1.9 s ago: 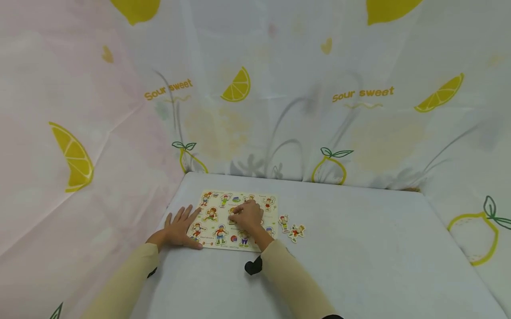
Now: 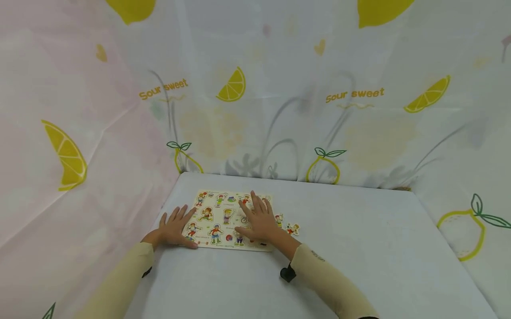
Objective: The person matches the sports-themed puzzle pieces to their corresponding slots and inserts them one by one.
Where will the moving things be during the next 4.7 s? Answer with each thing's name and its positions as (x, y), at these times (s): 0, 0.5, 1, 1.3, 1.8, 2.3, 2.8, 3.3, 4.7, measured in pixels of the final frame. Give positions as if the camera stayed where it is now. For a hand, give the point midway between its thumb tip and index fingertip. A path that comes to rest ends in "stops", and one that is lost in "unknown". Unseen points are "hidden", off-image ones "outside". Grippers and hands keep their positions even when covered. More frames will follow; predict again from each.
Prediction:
puzzle piece of soccer player in red: (293, 229) (293, 229) (293, 229) (293, 229) (291, 231) (294, 222) (281, 206) (263, 200) (244, 202)

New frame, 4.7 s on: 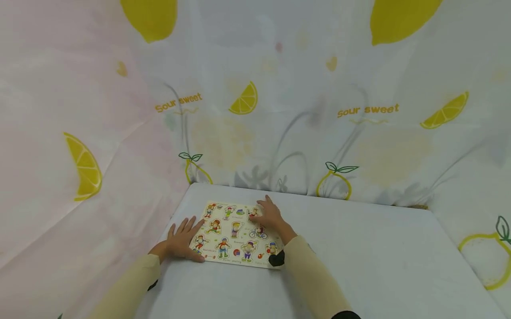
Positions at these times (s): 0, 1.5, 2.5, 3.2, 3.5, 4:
puzzle piece of child in green: (288, 237) (288, 237) (290, 239) (290, 233) (276, 218) (229, 213)
right hand: (249, 210) (289, 219) (283, 238) (286, 231) (270, 217) (230, 209)

